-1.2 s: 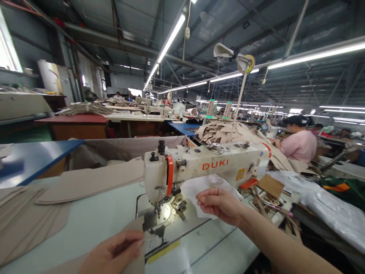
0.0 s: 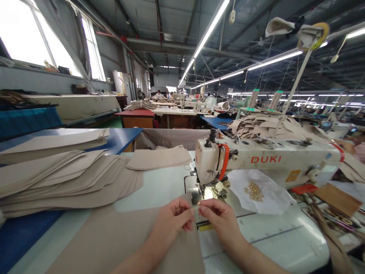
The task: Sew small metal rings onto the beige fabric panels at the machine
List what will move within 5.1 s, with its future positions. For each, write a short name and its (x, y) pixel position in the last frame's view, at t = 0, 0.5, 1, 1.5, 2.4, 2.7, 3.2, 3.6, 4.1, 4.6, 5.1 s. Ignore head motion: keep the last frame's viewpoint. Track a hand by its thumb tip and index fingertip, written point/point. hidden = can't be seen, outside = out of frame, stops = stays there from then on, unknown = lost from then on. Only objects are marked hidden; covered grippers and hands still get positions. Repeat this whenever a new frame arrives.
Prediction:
beige fabric panel: (128, 244) (128, 244) (128, 244) (128, 244) (128, 244) (128, 244) (128, 244) (127, 242) (137, 248) stops
small gold metal ring: (197, 205) (198, 213) (196, 216) (197, 215) (195, 213) (194, 213) (194, 213) (195, 213) (196, 210) (198, 208) hidden
small beige fabric tab: (193, 209) (196, 216) (193, 215) (193, 217) (197, 214) (196, 214) (197, 213) (199, 213) (201, 209) (202, 207) (204, 216)
left hand: (195, 209)/(189, 212) (198, 215)/(195, 218) (196, 210)/(192, 210) (200, 215)/(194, 216) (196, 217)/(190, 215) (194, 216)/(189, 215) (194, 216)/(189, 215) (184, 218)/(186, 201) (195, 218)/(198, 210) (199, 209)/(201, 216) (199, 209)/(202, 215)
right hand: (200, 208)/(200, 206) (201, 213)/(199, 215) (195, 217)/(199, 214) (196, 215)/(202, 216) (200, 215)/(201, 220) (198, 216)/(200, 216) (200, 216)/(197, 221) (205, 216)/(204, 218) (203, 213)/(206, 213) unknown

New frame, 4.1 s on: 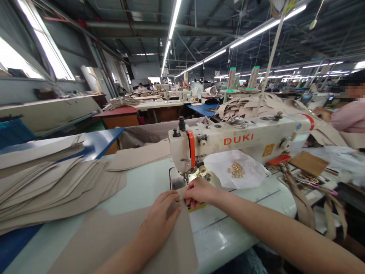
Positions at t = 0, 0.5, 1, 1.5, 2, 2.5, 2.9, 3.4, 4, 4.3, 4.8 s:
beige fabric panel: (125, 244) (127, 242) (128, 240) (127, 235) (127, 237) (126, 235) (129, 232) (127, 235) (124, 241) (123, 244) (130, 234)
left hand: (177, 206)/(180, 199) (180, 198)/(183, 204) (180, 198)/(184, 203) (180, 198)/(184, 203) (180, 198)/(184, 202) (181, 197)/(184, 202) (181, 196)/(184, 200) (182, 197)/(185, 201) (181, 198)/(185, 200) (180, 201)/(186, 203) (182, 197)/(188, 197)

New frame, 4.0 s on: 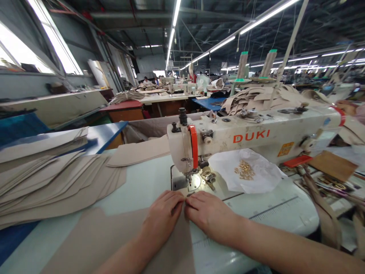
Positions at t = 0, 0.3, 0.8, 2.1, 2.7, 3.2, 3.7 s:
beige fabric panel: (121, 244) (119, 247) (128, 235) (143, 217) (139, 222) (140, 214) (136, 221)
left hand: (182, 201)/(187, 203) (181, 205)/(188, 206) (184, 199)/(190, 199) (188, 184)/(192, 185) (185, 190)/(190, 185) (186, 187)/(190, 182) (185, 186)/(189, 182)
right hand: (189, 217)/(188, 215) (188, 218)/(188, 216) (191, 213)/(191, 210) (193, 196)/(193, 194) (193, 205)/(193, 203) (193, 202)/(194, 200) unknown

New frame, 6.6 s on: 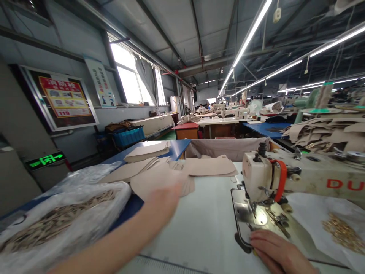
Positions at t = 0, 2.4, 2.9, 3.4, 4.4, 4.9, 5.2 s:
small gold metal ring: hidden hidden hidden hidden (256, 225) (249, 222) (250, 223)
right hand: (257, 252)/(249, 246) (297, 257)/(283, 246) (329, 225)/(330, 228) (330, 221)/(325, 224) (259, 228)/(255, 224) (251, 225)/(252, 226) (252, 225)/(251, 225)

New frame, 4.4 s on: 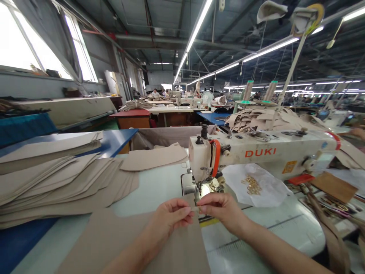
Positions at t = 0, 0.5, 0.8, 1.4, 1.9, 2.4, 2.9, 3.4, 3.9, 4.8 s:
small gold metal ring: (198, 208) (192, 207) (193, 208) (189, 213) (190, 210) (190, 213) (191, 217) (187, 208) hidden hidden
small beige fabric tab: (193, 209) (189, 210) (188, 212) (189, 216) (193, 210) (192, 214) (194, 217) (191, 206) (192, 204) (195, 208)
left hand: (193, 208)/(188, 210) (193, 205)/(189, 211) (194, 208)/(192, 209) (189, 215)/(187, 217) (194, 213)/(185, 215) (193, 214)/(187, 215) (193, 218)/(189, 220) (184, 208)/(186, 207) (190, 204)/(193, 210) (189, 204)/(193, 209)
right hand: (200, 210)/(198, 207) (193, 210)/(195, 209) (194, 210)/(194, 209) (195, 225)/(193, 217) (197, 212)/(199, 215) (194, 215)/(196, 214) (198, 219)/(199, 221) (196, 210)/(196, 210) (193, 206)/(195, 210) (197, 227)/(199, 226)

